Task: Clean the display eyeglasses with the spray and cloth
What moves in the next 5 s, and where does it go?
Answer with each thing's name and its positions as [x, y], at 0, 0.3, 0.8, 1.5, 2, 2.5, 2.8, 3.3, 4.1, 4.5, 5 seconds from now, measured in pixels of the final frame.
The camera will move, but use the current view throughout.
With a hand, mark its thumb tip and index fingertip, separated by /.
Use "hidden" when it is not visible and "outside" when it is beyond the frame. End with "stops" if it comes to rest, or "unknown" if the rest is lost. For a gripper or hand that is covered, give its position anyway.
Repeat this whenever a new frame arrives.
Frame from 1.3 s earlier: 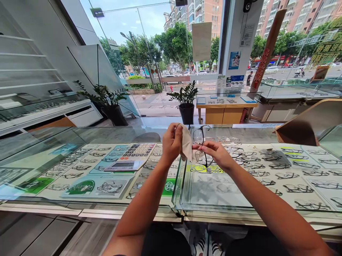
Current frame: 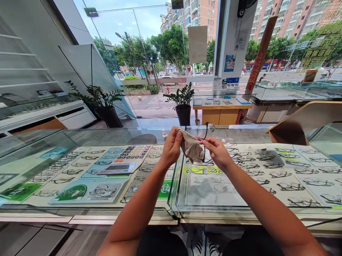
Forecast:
black-framed eyeglasses: [204, 140] [209, 135] [210, 135] [207, 138] [209, 136] [208, 135] stops
beige cleaning cloth: [191, 146] [201, 155] [200, 156] [200, 162] [207, 154] [207, 155] [207, 155] [204, 156] stops
left hand: [181, 133]/[183, 138] [187, 145]/[193, 148] [201, 142]/[199, 147] [204, 146]/[205, 141] [206, 147]/[208, 147] [206, 149]/[209, 143] [206, 148]/[208, 143] stops
right hand: [203, 141]/[200, 144] [207, 137]/[204, 140] [209, 137]/[207, 140] [204, 141]/[202, 144] [207, 138]/[204, 140] [208, 137]/[206, 140] [207, 138]/[205, 140] stops

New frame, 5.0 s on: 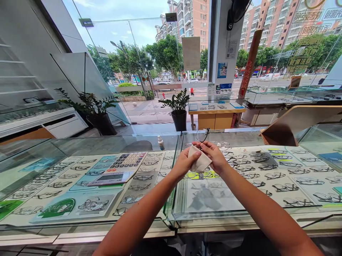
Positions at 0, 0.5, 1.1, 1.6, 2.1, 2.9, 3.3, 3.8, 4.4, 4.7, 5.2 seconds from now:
black-framed eyeglasses: [201, 142] [199, 142] [200, 142] [199, 142] [199, 143] [200, 142] [201, 142] [197, 153] [197, 154] [197, 155] [197, 151]
beige cleaning cloth: [199, 161] [198, 160] [198, 160] [198, 160] [198, 161] [200, 160] [196, 154] [192, 154] [191, 157] [191, 158] [191, 154]
left hand: [201, 152]/[201, 148] [200, 151]/[199, 150] [197, 149]/[199, 155] [195, 148]/[199, 151] [197, 149]/[200, 150] [202, 154]/[203, 149] [190, 143]/[196, 150] [189, 142]/[191, 148] [190, 142]/[189, 150] [195, 148]/[192, 149] [196, 149]/[193, 145]
right hand: [200, 144]/[199, 146] [198, 147]/[195, 148] [200, 145]/[199, 148] [198, 147]/[197, 149] [199, 147]/[197, 149] [201, 145]/[200, 147] [202, 145]/[201, 148] [197, 153]/[198, 156] [195, 155]/[197, 159] [196, 154]/[198, 158] [196, 152]/[197, 156]

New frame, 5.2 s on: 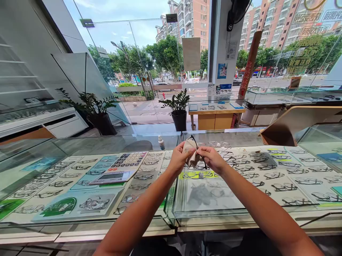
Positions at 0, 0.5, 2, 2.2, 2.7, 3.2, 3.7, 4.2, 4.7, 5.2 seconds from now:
black-framed eyeglasses: [197, 151] [198, 151] [195, 155] [194, 158] [214, 125] [212, 130] [208, 128] [195, 114] [190, 109] [192, 109]
beige cleaning cloth: [191, 154] [192, 152] [190, 157] [188, 156] [169, 131] [184, 130] [178, 128] [162, 120] [160, 119] [163, 119]
left hand: [196, 148]/[193, 145] [192, 146]/[193, 145] [195, 147]/[191, 148] [187, 140]/[189, 150] [181, 114]/[170, 129] [202, 135]/[198, 109] [199, 136]/[193, 110] [186, 120]/[169, 101] [184, 118]/[165, 101] [187, 119]/[167, 102]
right hand: [196, 151]/[197, 155] [198, 151]/[198, 155] [193, 157]/[193, 160] [191, 158]/[192, 162] [214, 121]/[216, 128] [213, 125]/[216, 134] [214, 120]/[216, 126] [227, 108]/[226, 108] [209, 121]/[215, 100] [211, 119]/[216, 101]

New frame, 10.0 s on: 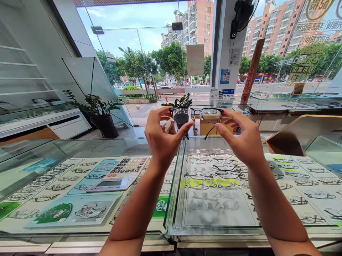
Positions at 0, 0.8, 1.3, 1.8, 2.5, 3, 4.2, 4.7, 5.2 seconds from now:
right hand: [216, 126]/[219, 110] [216, 125]/[220, 109] [218, 124]/[225, 105] [217, 125]/[223, 103] [221, 125]/[224, 102] [223, 124]/[225, 104] [226, 119]/[223, 106] [227, 119]/[225, 105] [235, 117]/[229, 108]

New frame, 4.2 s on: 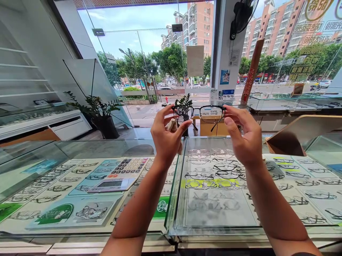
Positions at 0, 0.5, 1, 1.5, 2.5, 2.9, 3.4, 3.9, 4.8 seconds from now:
black-framed eyeglasses: [198, 113] [199, 112] [202, 115] [199, 115] [205, 120] [205, 120] [207, 120] [206, 121] [199, 110]
beige cleaning cloth: [173, 128] [172, 128] [175, 130] [173, 130] [177, 132] [179, 137] [179, 133] [179, 133] [181, 145]
left hand: [192, 121]/[175, 106] [193, 123]/[174, 107] [195, 123]/[178, 109] [194, 124]/[175, 110] [199, 129]/[176, 111] [205, 135]/[179, 115] [204, 133]/[181, 115] [202, 130]/[181, 113] [184, 119]/[182, 112]
right hand: [226, 120]/[223, 107] [227, 120]/[225, 106] [235, 117]/[229, 109] [228, 117]/[225, 110] [233, 114]/[232, 114] [234, 113]/[232, 113] [235, 112]/[234, 113] [233, 113]/[232, 115] [224, 121]/[222, 114]

